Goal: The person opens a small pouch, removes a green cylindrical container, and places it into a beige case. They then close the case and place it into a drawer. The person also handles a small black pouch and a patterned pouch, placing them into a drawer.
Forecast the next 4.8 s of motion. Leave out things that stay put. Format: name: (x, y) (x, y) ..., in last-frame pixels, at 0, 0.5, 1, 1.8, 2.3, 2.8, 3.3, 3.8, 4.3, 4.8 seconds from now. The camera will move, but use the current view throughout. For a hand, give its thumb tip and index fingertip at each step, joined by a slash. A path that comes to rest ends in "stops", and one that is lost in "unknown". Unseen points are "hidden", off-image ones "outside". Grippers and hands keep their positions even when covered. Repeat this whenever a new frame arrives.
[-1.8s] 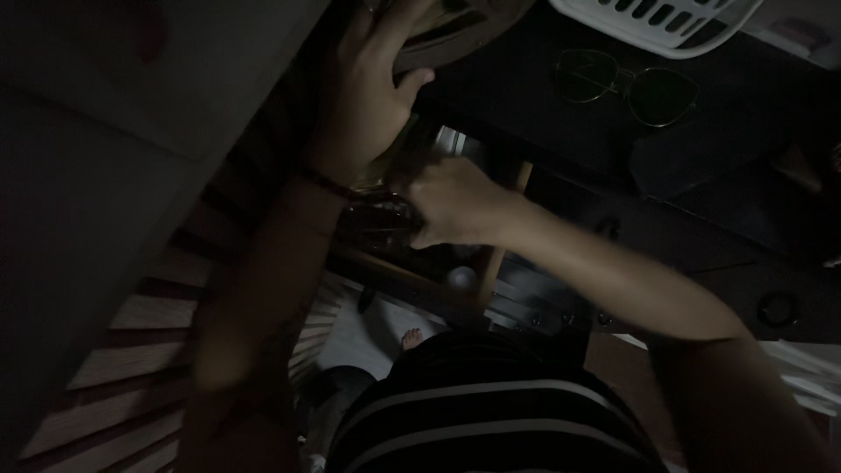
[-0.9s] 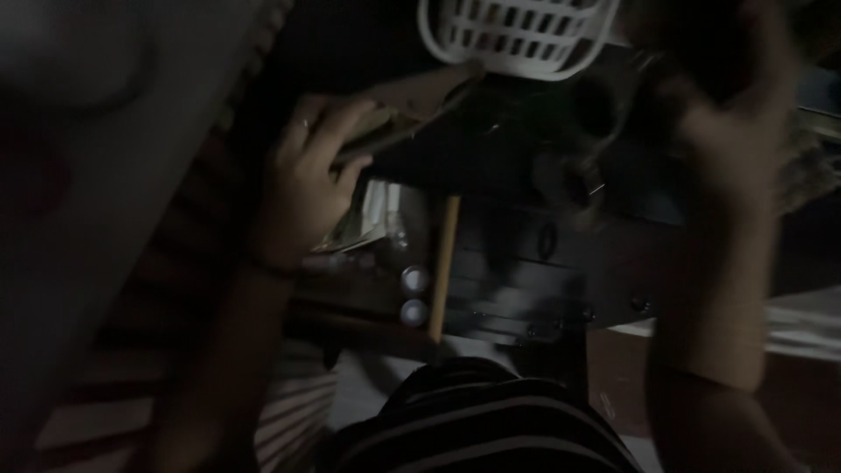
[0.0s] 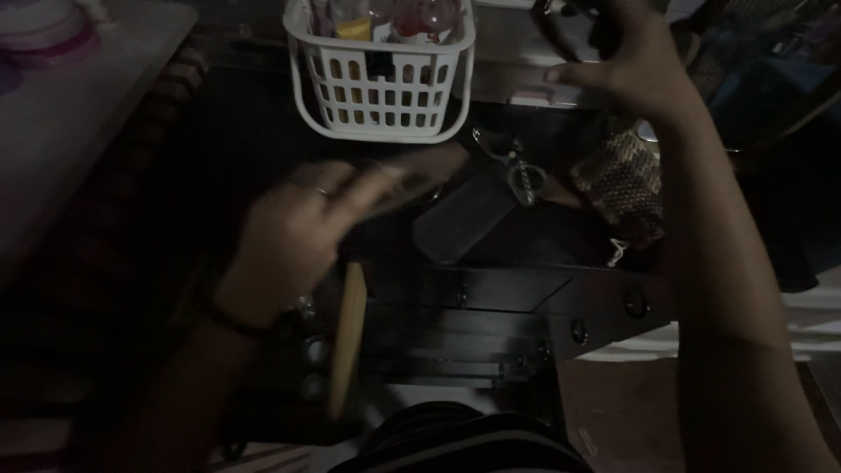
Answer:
beige snap glasses case: (401, 181) (249, 149) (302, 163) stops
beige snap glasses case: (562, 193) (562, 193) (587, 188) (622, 181) (616, 188) (699, 227) (518, 155) (522, 174) (586, 176) (566, 179)
dark tortoiseshell sunglasses: (572, 26) (547, 106) (575, 100) (575, 100) (575, 100) (575, 100) (575, 100) (636, 52) (782, 156) (618, 196)
woven patterned drawstring pouch: (620, 181) (620, 181) (620, 181) (725, 173) (718, 178) stops
left hand: (353, 193)/(387, 164) (267, 212)/(210, 134) (306, 230)/(313, 198) (591, 200)/(602, 146) (619, 158)/(624, 150) (695, 209)/(684, 207) (488, 158)/(473, 138) (496, 121)/(473, 130) (593, 153)/(571, 151) (581, 145)/(568, 143)
right hand: (549, 81)/outside (551, 136)/(548, 89) (617, 180)/(630, 112) (688, 214)/(736, 169) (623, 217)/(688, 145) (672, 225)/(713, 237) (576, 117)/(594, 68) (600, 52)/(588, 33) (748, 151)/(732, 125) (591, 174)/(591, 150)

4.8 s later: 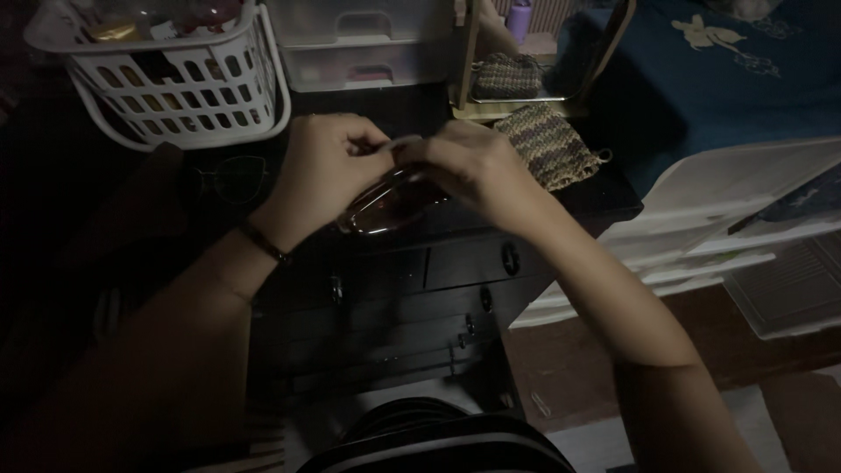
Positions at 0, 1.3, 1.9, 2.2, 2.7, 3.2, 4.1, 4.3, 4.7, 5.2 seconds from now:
beige snap glasses case: (394, 184) (379, 183) (348, 162) (124, 111) (124, 243) (265, 221) (365, 212) (356, 211) stops
dark tortoiseshell sunglasses: (392, 204) (371, 168) (475, 87) (475, 157) (478, 172) stops
patterned-frame glasses: (358, 143) (358, 143) (358, 143) (358, 143) (287, 169) (333, 106) (279, 236) (267, 232) (250, 229) (273, 225)
left hand: (401, 150)/(393, 149) (379, 115)/(382, 149) (334, 97)/(328, 121) (110, 152)/(90, 178) (11, 250)/(42, 260) (225, 198)/(231, 221) (364, 155)/(350, 193) (361, 153)/(353, 189) (360, 146)/(347, 180) (367, 175)/(364, 170)
right hand: (416, 175)/(404, 154) (406, 180)/(392, 141) (516, 120)/(516, 62) (471, 163)/(476, 146) (329, 167)/(341, 128) (440, 81)/(415, 54) (382, 211)/(352, 198) (361, 210)/(340, 198) (386, 188)/(348, 173) (393, 226)/(373, 200)

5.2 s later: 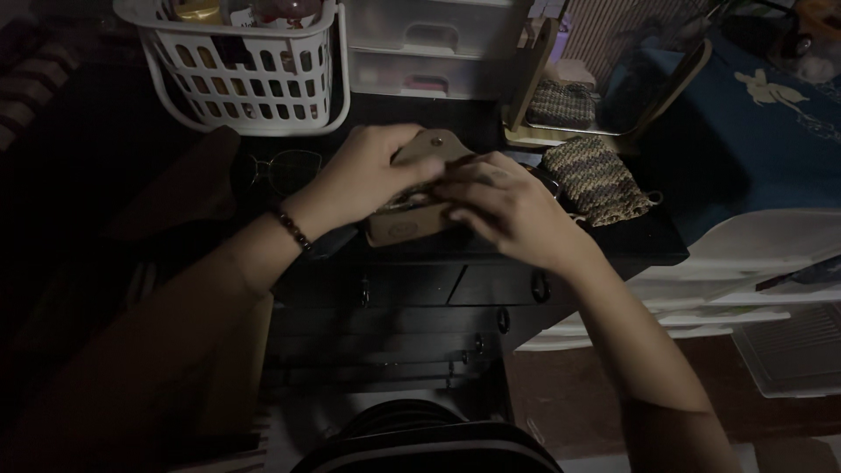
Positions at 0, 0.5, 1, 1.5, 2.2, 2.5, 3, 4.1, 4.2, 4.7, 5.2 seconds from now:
beige snap glasses case: (420, 200) (436, 207) (441, 203) (434, 211) (440, 208) (438, 204) (439, 202) (441, 217) stops
patterned-frame glasses: (414, 198) (436, 199) hidden hidden hidden hidden hidden hidden hidden hidden hidden
left hand: (436, 168)/(430, 163) (412, 202)/(431, 175) (412, 226)/(428, 164) (414, 260)/(412, 175) (430, 237)/(423, 194) (434, 228)/(420, 193) (434, 218)/(422, 182) (449, 228)/(436, 199) (449, 229)/(435, 201) (443, 225)/(429, 199) (448, 227)/(428, 213)
right hand: (456, 220)/(441, 192) (462, 219)/(463, 149) (464, 197)/(447, 161) (443, 238)/(434, 180) (450, 230)/(435, 192) (451, 234)/(435, 189) (451, 227)/(434, 192) (451, 191)/(446, 192) (451, 193)/(446, 193) (458, 238)/(446, 196) (455, 233)/(448, 207)

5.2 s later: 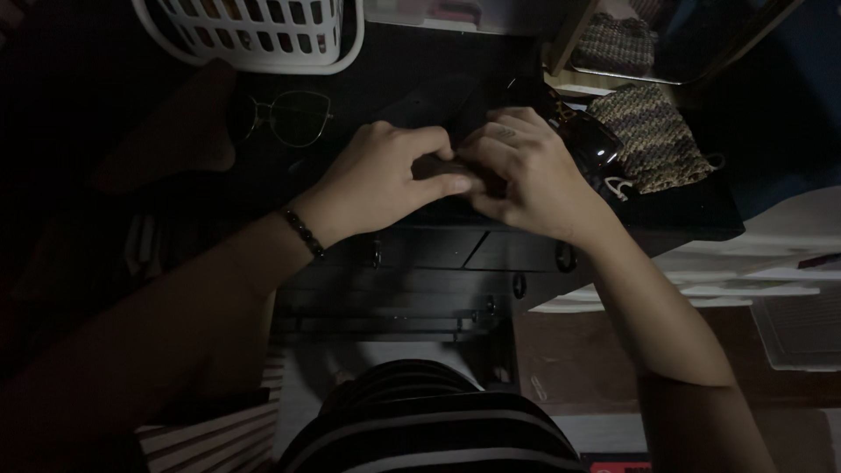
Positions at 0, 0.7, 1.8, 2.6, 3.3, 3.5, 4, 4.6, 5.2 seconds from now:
beige snap glasses case: (177, 131) (162, 136) (105, 147) (69, 157) (101, 160) (67, 134) (118, 159) (42, 122) (63, 137)
beige snap glasses case: (457, 173) (393, 196) (266, 234) stops
green-lens gold wire sunglasses: (269, 116) (269, 116) (232, 106) (89, 144) (88, 143) (70, 126) (90, 128) (118, 135) (97, 154)
left hand: (466, 184)/(444, 166) (185, 184)/(200, 103) (98, 118)/(168, 156) (63, 98)/(142, 129) (79, 104)/(146, 146) (48, 72)/(130, 109) (131, 92)/(148, 92) (54, 72)/(50, 64) (79, 93)/(86, 93)
right hand: (472, 191)/(467, 160) (431, 185)/(429, 113) (259, 117)/(230, 83) (147, 144)/(83, 113) (145, 123)/(86, 107) (127, 124)/(59, 99) (151, 137)/(67, 117) (167, 154)/(110, 126) (141, 160)/(87, 127)

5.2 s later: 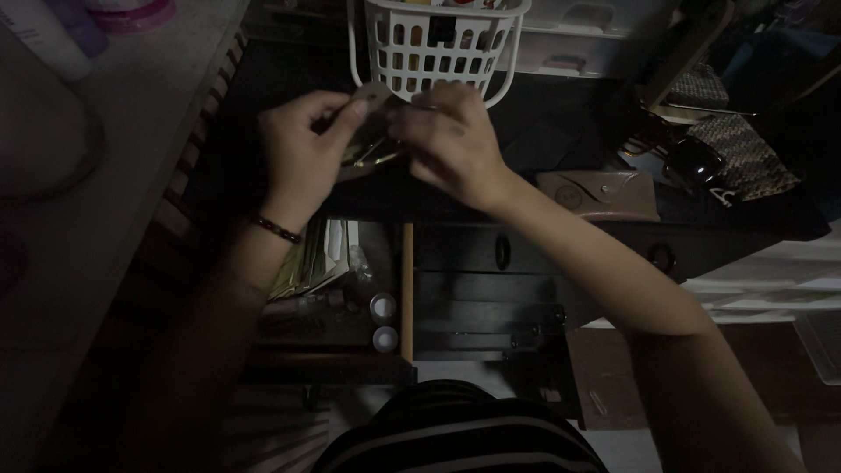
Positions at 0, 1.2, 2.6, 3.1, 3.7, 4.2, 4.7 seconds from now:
beige snap glasses case: (371, 131) (364, 139) (380, 151) (383, 145) (379, 136) (375, 126) (369, 129)
green-lens gold wire sunglasses: (381, 147) (372, 165) (383, 174) (390, 176) (437, 152) (388, 145) (383, 142)
left hand: (361, 102)/(356, 102) (364, 110)/(369, 119) (376, 123)/(376, 129) (368, 118)/(368, 132) (354, 120)/(354, 139) (354, 128)/(354, 145) (348, 125)/(350, 139)
right hand: (403, 155)/(398, 124) (411, 152)/(387, 132) (423, 159)/(397, 129) (421, 177)/(414, 146) (450, 144)/(438, 145) (387, 136)/(395, 127) (381, 130)/(401, 100)

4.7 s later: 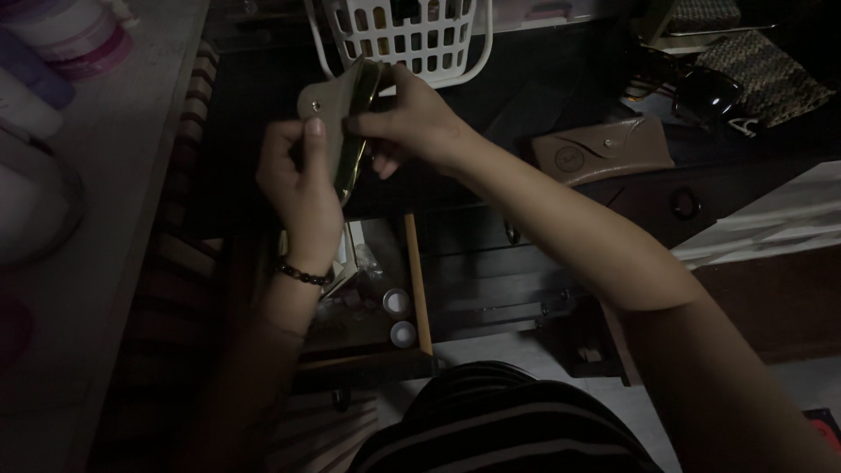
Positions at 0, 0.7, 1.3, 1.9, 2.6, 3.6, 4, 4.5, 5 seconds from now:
beige snap glasses case: (339, 125) (337, 129) (357, 156) (359, 164) (385, 174) (344, 155) (326, 137) (319, 133) (315, 133)
green-lens gold wire sunglasses: (359, 135) (353, 132) (361, 176) (363, 191) (393, 188) (374, 133) (403, 157) (380, 127) (348, 142)
left hand: (315, 124)/(322, 138) (308, 121)/(316, 135) (350, 137)/(352, 142) (352, 143)/(357, 150) (363, 159)/(364, 163) (333, 136)/(340, 145) (299, 146)/(312, 140) (296, 161)/(304, 135) (299, 166)/(291, 125)
right hand: (352, 123)/(372, 87) (358, 128)/(379, 97) (399, 164)/(372, 147) (386, 174)/(396, 145) (425, 177)/(424, 146) (426, 148)/(424, 137) (422, 152)/(425, 152) (380, 118)/(395, 126) (326, 139)/(366, 98)

